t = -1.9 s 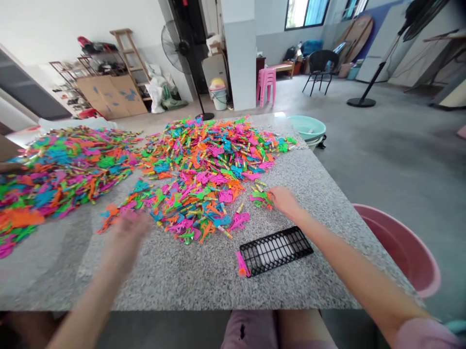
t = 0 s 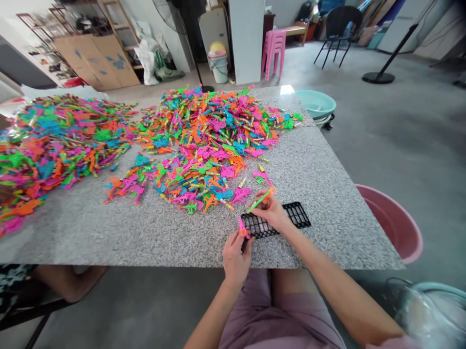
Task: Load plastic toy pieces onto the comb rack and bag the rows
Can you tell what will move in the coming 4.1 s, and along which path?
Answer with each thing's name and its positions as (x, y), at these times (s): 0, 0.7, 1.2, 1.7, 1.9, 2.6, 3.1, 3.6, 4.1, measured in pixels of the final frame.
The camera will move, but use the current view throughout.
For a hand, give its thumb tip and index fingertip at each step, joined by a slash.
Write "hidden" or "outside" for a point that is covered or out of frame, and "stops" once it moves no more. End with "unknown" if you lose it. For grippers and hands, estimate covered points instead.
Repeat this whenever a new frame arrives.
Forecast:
green and orange toy gun: (260, 200) (259, 206) (257, 212) (262, 231) (274, 255) (286, 333) (287, 332) (267, 297) (260, 208)
left hand: (251, 239)/(251, 232) (250, 238)/(251, 233) (251, 237)/(251, 233) (262, 255)/(243, 221) (290, 272)/(286, 254) outside outside/(295, 345) (280, 307)/(282, 293) (257, 233)/(233, 208)
right hand: (250, 210)/(256, 198) (246, 215)/(247, 196) (245, 212)/(245, 210) (272, 250)/(278, 256) (291, 275)/(291, 269) (286, 341)/outside (291, 338)/outside (282, 330)/(285, 319) (253, 214)/(253, 212)

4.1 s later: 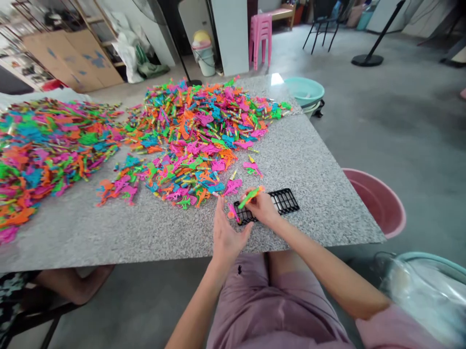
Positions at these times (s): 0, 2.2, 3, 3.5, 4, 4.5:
green and orange toy gun: (250, 198) (236, 205) hidden hidden hidden hidden
pink and green toy gun: (253, 169) (253, 169) (272, 200) (262, 206) (256, 209) hidden
left hand: (248, 221)/(223, 199) (241, 231)/(229, 217) (238, 204)/(246, 192) (241, 210)/(246, 189) (242, 208)/(245, 187) (247, 204)/(247, 189)

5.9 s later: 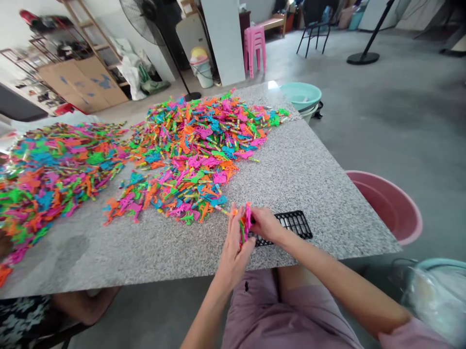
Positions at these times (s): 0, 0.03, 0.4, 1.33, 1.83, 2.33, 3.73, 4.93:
black comb rack: (280, 228) (280, 228) (276, 226) (267, 222) (267, 222) (267, 222) (267, 216) (267, 228)
blue and pink toy gun: hidden hidden hidden (248, 166) (248, 166) (280, 174) (246, 231) (241, 233)
right hand: (248, 223)/(245, 221) (249, 223)/(246, 222) (246, 225)/(243, 225) (249, 192)/(236, 188) (287, 175)/(278, 168) (282, 183)/(283, 188) (252, 240)/(249, 231) (264, 166)/(261, 163)

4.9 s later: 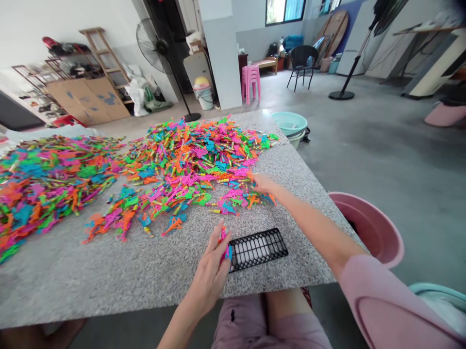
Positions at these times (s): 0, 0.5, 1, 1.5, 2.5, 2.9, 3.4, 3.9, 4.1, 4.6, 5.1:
blue and orange toy gun: (264, 195) (282, 220) (252, 240) (229, 251) (228, 252) hidden hidden hidden hidden hidden hidden
pink and green toy gun: hidden hidden hidden hidden (258, 210) (257, 234) (233, 254) (228, 254) hidden hidden hidden
pink toy gun: hidden hidden hidden hidden (233, 212) (233, 212) (233, 212) (230, 210) (229, 199) (250, 229) (238, 237)
left hand: (224, 255)/(234, 231) (225, 255)/(236, 230) (225, 256)/(233, 228) (224, 260)/(231, 230) (223, 260)/(235, 232) (225, 260)/(236, 231) (235, 254)/(235, 232) (227, 253)/(235, 232) stops
right hand: (256, 186)/(253, 182) (296, 218)/(301, 217) (248, 239)/(246, 238) (229, 244)/(225, 241) (269, 207)/(265, 205) (248, 252)/(248, 249) (239, 268)/(235, 263) (230, 201)/(230, 203) (240, 203)/(237, 205) (250, 237)/(251, 234) unknown

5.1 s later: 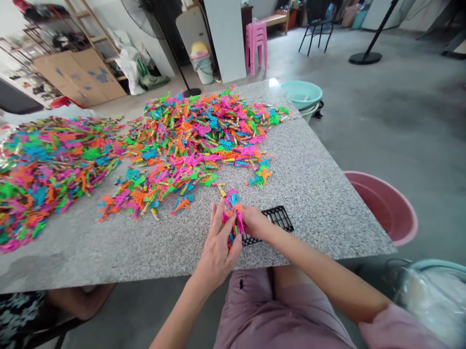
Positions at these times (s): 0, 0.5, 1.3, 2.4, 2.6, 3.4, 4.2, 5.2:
pink toy gun: (245, 217) (235, 222) hidden hidden hidden hidden hidden hidden
green and orange toy gun: (264, 174) (261, 168) (271, 221) (244, 231) (244, 231) hidden hidden hidden
green and blue toy gun: (256, 180) (256, 180) (256, 180) (270, 190) (261, 205) (244, 225) (288, 339) outside
left hand: (236, 234)/(240, 211) (234, 236)/(246, 223) (236, 234)/(247, 217) (240, 234)/(244, 216) (237, 238)/(242, 218) (236, 238)/(239, 213) (295, 334)/(296, 329) outside

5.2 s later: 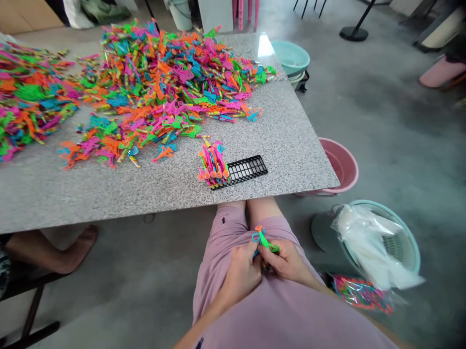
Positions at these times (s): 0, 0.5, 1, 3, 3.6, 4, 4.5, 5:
green and blue toy gun: (263, 242) (265, 238) (256, 214) (224, 164) hidden hidden hidden hidden
blue and pink toy gun: (218, 149) (218, 149) (218, 149) (255, 154) (234, 168) (224, 163) stops
blue and orange toy gun: (253, 115) (253, 115) (253, 115) (253, 115) (253, 115) (253, 115) (253, 133) (256, 135)
left hand: (257, 257)/(267, 255) (259, 253)/(268, 251) (259, 218)/(262, 217) (217, 165)/(226, 152) (224, 164)/(228, 150) stops
right hand: (258, 246)/(267, 265) (260, 241)/(269, 262) (260, 231)/(262, 236) (243, 166)/(245, 168) (228, 181)/(229, 180) (233, 151)/(232, 145) (255, 135)/(258, 138) (267, 130)/(260, 129)

